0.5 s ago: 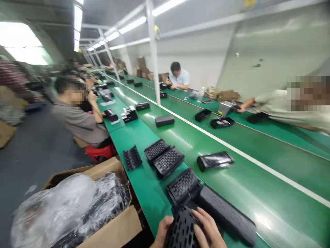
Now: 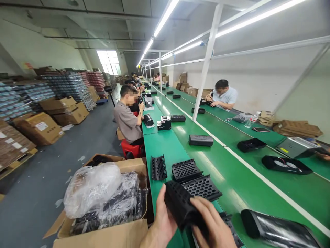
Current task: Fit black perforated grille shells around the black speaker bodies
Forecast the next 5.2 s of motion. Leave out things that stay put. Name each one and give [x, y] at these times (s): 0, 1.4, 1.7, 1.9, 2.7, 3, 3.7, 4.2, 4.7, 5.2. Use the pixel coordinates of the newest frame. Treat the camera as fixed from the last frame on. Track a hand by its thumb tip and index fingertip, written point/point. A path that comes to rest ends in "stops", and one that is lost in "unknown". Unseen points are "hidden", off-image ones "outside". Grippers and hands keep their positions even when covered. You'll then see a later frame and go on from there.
black perforated grille shell: [183, 205] [149, 177] outside outside hidden hidden hidden hidden hidden hidden
black perforated grille shell: [159, 167] [153, 176] hidden hidden hidden hidden hidden hidden hidden outside
left hand: [164, 184]/[179, 188] [147, 184]/[147, 187] outside outside unknown

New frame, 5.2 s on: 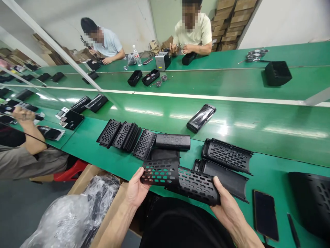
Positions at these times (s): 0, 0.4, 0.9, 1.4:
black perforated grille shell: [197, 187] [201, 188] [198, 182] [183, 185]
black perforated grille shell: [160, 172] [175, 181] [158, 167] [180, 185]
left hand: [144, 168]/[145, 167] [161, 175]/[163, 171] [140, 169]/[143, 164] [165, 178]/[168, 169]
right hand: [213, 176]/[206, 177] [210, 177]/[201, 175] [220, 176]/[210, 175] [209, 182]/[200, 177]

